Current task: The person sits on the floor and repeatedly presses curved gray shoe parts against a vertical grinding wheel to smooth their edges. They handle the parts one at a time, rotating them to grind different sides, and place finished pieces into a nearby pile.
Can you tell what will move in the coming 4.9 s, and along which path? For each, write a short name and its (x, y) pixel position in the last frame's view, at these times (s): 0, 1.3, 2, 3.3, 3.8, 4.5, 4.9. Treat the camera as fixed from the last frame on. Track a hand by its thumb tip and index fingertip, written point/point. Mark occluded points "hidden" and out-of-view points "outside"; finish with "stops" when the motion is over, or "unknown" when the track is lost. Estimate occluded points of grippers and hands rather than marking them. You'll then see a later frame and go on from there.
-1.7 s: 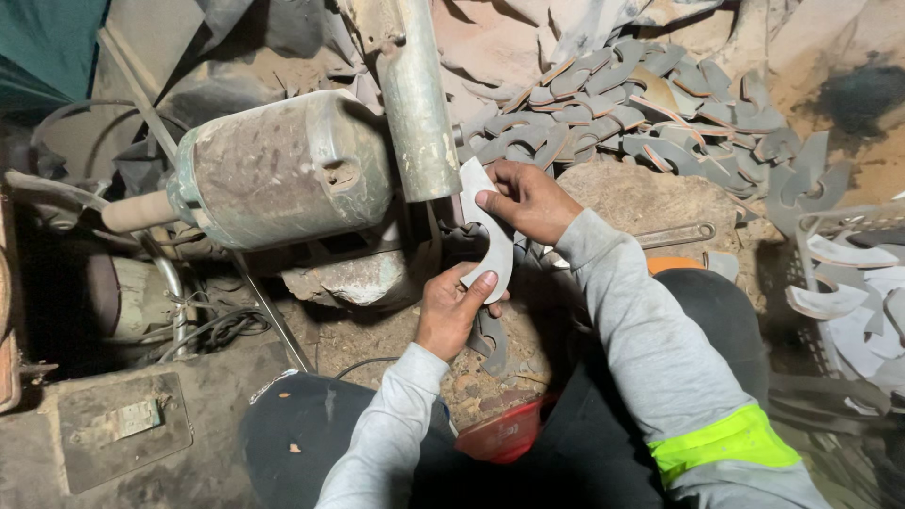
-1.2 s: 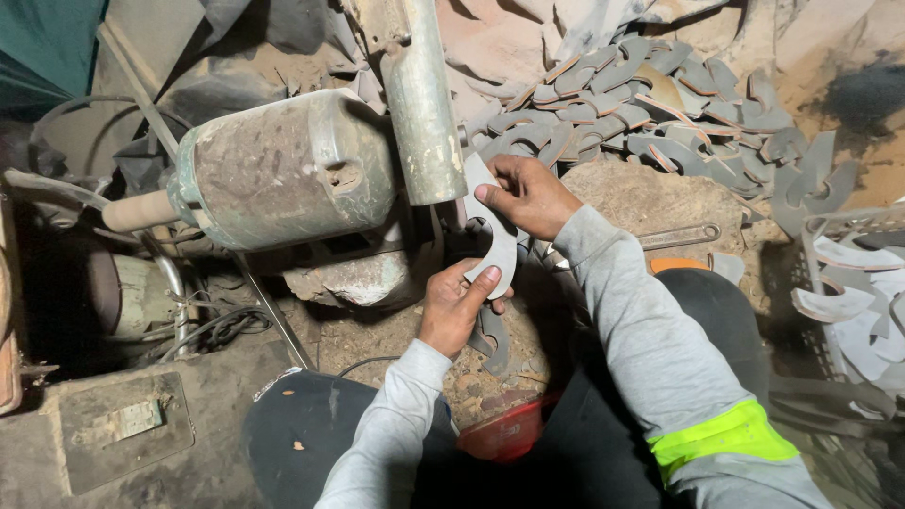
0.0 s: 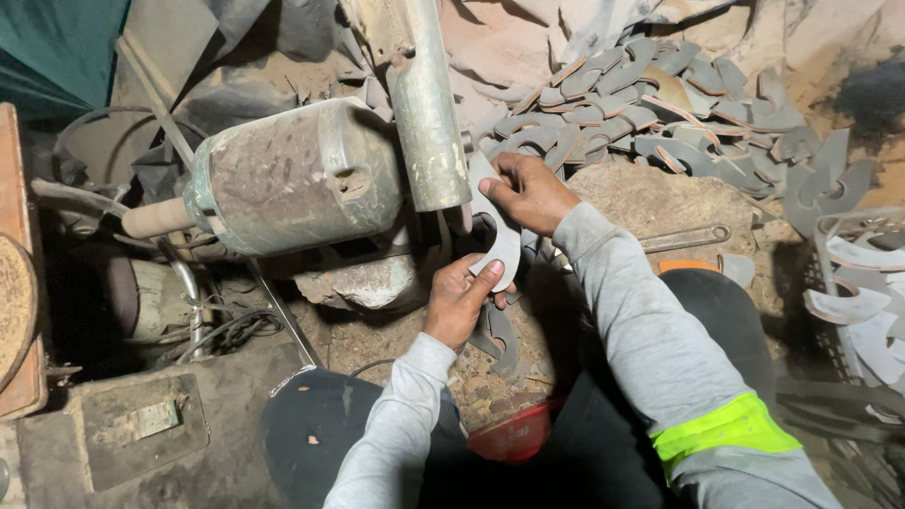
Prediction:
curved gray and white shoe part: (505, 226) (507, 223) (504, 222) (505, 236) (497, 234) (496, 235) (498, 249)
left hand: (499, 265)/(508, 262) (573, 265)/(573, 285) (572, 263)/(569, 284) (521, 289)/(503, 254) (524, 259)/(536, 255) (522, 251)/(537, 253) (528, 274)/(545, 273)
right hand: (482, 186)/(488, 190) (493, 205)/(501, 201) (489, 204)/(498, 197) (495, 205)/(509, 187) (482, 187)/(483, 183) (475, 181)/(479, 179) (475, 200)/(482, 203)

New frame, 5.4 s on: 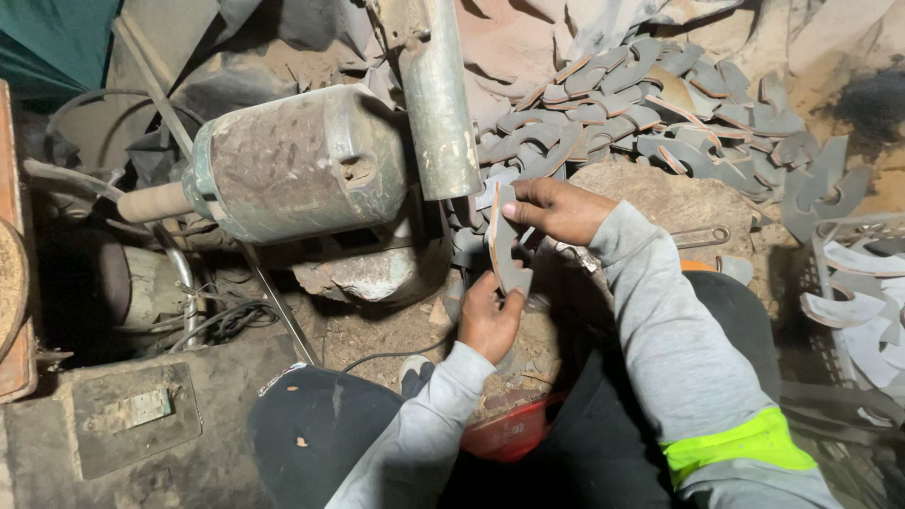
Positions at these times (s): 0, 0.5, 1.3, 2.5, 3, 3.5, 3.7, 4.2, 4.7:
curved gray and white shoe part: (501, 240) (501, 235) (517, 231) (527, 233) (522, 230) (534, 234) (533, 225) (503, 216) (507, 221)
left hand: (522, 288)/(524, 267) (530, 258)/(548, 258) (517, 283)/(495, 252) (561, 281)/(569, 291) (559, 271)/(569, 278) (535, 294)/(523, 294) (528, 284)/(516, 257) (534, 265)/(541, 258) (566, 281)/(561, 261)
right hand: (505, 211)/(497, 212) (485, 180)/(485, 179) (523, 212)/(502, 182) (498, 188)/(495, 196) (492, 182)/(492, 179) (529, 205)/(515, 210) (523, 191)/(528, 193) (508, 186)/(508, 187) (509, 201)/(510, 181)

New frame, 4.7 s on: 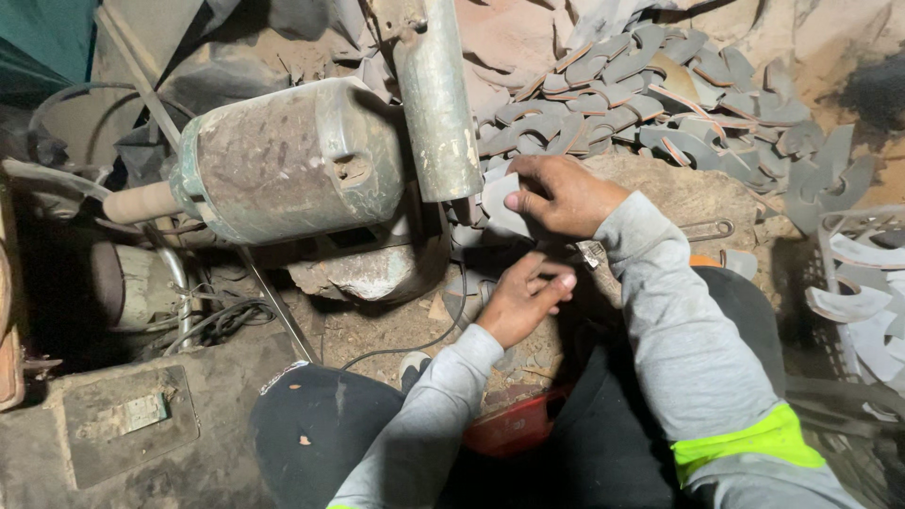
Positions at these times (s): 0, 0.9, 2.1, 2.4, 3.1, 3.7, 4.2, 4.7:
curved gray and white shoe part: (509, 219) (498, 208) (489, 191) (490, 200) (534, 238) (491, 201) (488, 187) (503, 218)
left hand: (570, 281)/(564, 259) (558, 278)/(536, 238) (513, 233)/(524, 235) (526, 246)/(534, 250) (578, 276)/(575, 254) (522, 238)/(532, 241) (512, 225)/(523, 231) (549, 248)/(560, 253)
right hand: (511, 199)/(511, 178) (493, 179)/(502, 152) (487, 142)/(504, 133) (487, 158)/(499, 143) (524, 212)/(512, 207) (491, 155)/(500, 151) (489, 142)/(496, 136) (491, 175)/(505, 172)

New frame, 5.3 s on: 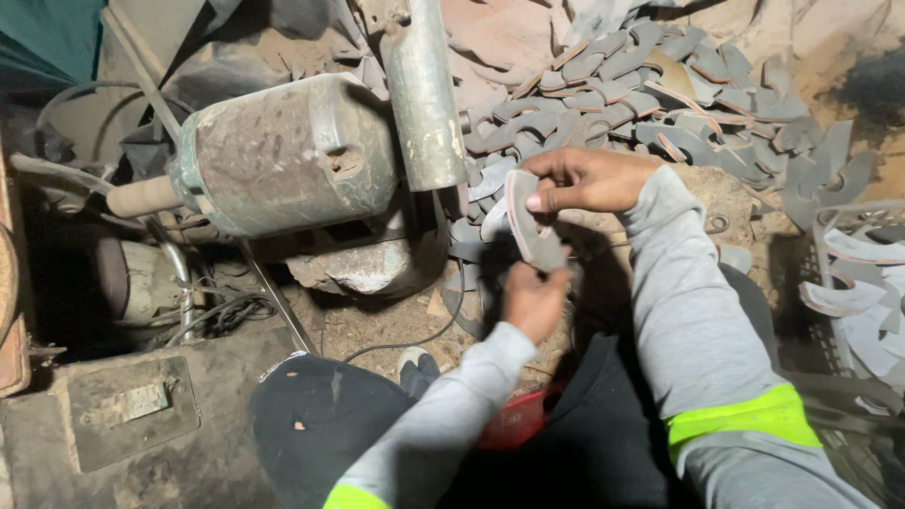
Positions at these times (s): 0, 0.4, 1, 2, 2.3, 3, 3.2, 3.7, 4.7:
curved gray and white shoe part: (525, 225) (497, 223) (480, 186) (470, 193) (472, 225) (480, 223) (471, 205) (474, 230) (491, 250)
left hand: (568, 265)/(567, 249) (506, 271)/(498, 262) (494, 240)/(484, 220) (491, 248)/(487, 231) (496, 283)/(490, 257) (505, 283)/(491, 251) (494, 260)/(490, 237) (502, 294)/(498, 270) (494, 293)/(467, 255)
right hand: (526, 208)/(512, 207) (514, 193)/(514, 183) (491, 194)/(490, 165) (476, 202)/(475, 171) (481, 235)/(480, 205) (489, 232)/(486, 207) (479, 206)/(476, 181) (485, 244)/(479, 208) (499, 265)/(483, 225)

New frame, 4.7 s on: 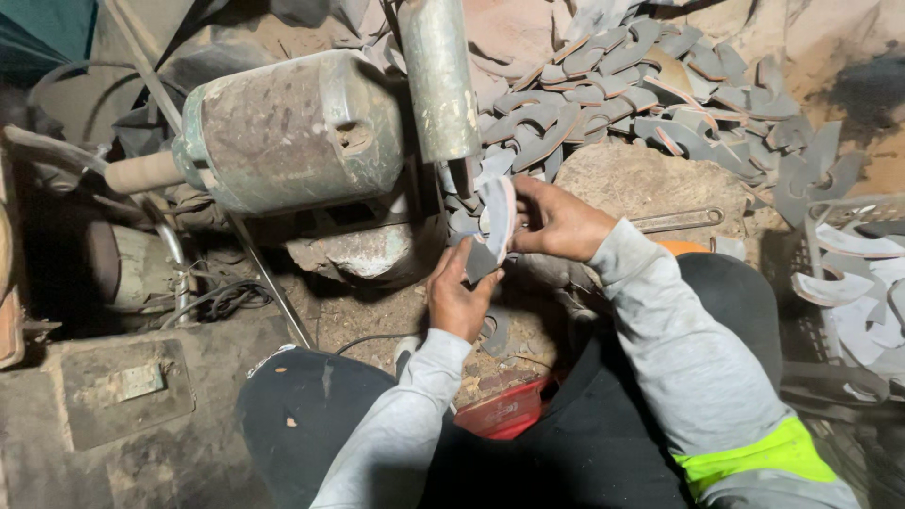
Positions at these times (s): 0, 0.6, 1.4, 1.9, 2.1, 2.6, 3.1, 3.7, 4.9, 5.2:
curved gray and white shoe part: (498, 229) (482, 211) (499, 217) (481, 174) (478, 168) (480, 194) (505, 215) (486, 166) (476, 185) (488, 211)
left hand: (499, 274)/(472, 235) (510, 273)/(499, 239) (508, 271)/(483, 234) (499, 233)/(490, 205) (495, 224)/(491, 207) (502, 245)/(479, 214) (517, 264)/(519, 248) (495, 223)/(495, 206) (484, 225)/(490, 204) (494, 258)/(471, 218)
right hand: (507, 243)/(491, 203) (492, 229)/(490, 202) (509, 232)/(509, 209) (487, 184)/(488, 158) (484, 176)/(485, 148) (487, 203)/(488, 175) (520, 200)/(516, 174) (489, 184)/(488, 156) (479, 184)/(483, 163) (492, 221)/(493, 193)

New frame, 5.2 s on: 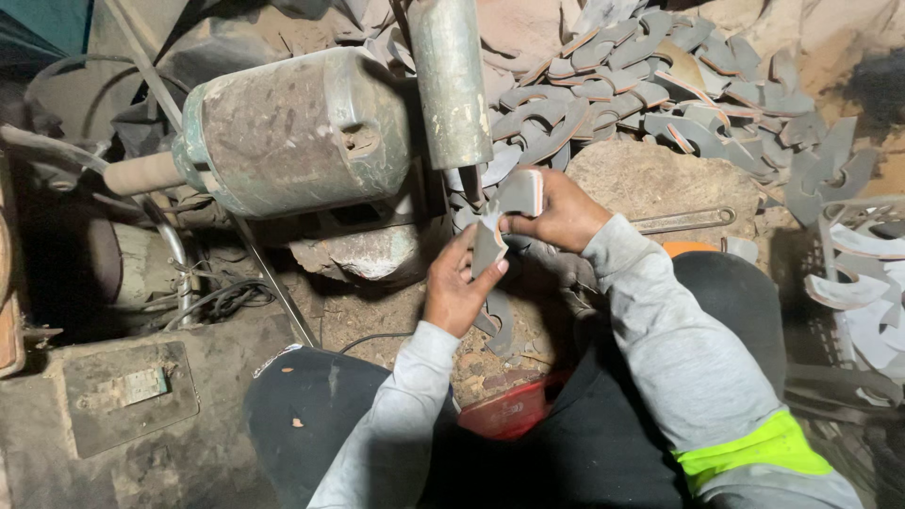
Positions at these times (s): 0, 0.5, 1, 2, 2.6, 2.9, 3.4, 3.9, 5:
curved gray and white shoe part: (498, 215) (487, 201) (497, 220) (497, 205) (488, 217) (495, 224) (493, 233) (491, 226) (491, 240)
left hand: (505, 264)/(480, 222) (494, 240)/(496, 210) (505, 271)/(482, 235) (511, 263)/(494, 222) (503, 276)/(498, 247) (513, 277)/(497, 247) (506, 283)/(509, 262) (499, 261)/(507, 245) (502, 282)/(470, 234)
right hand: (502, 226)/(503, 197) (492, 198)/(496, 177) (501, 230)/(499, 207) (502, 218)/(500, 187) (494, 231)/(492, 214) (503, 227)/(502, 208) (498, 233)/(500, 219) (495, 211)/(502, 201) (529, 252)/(513, 230)

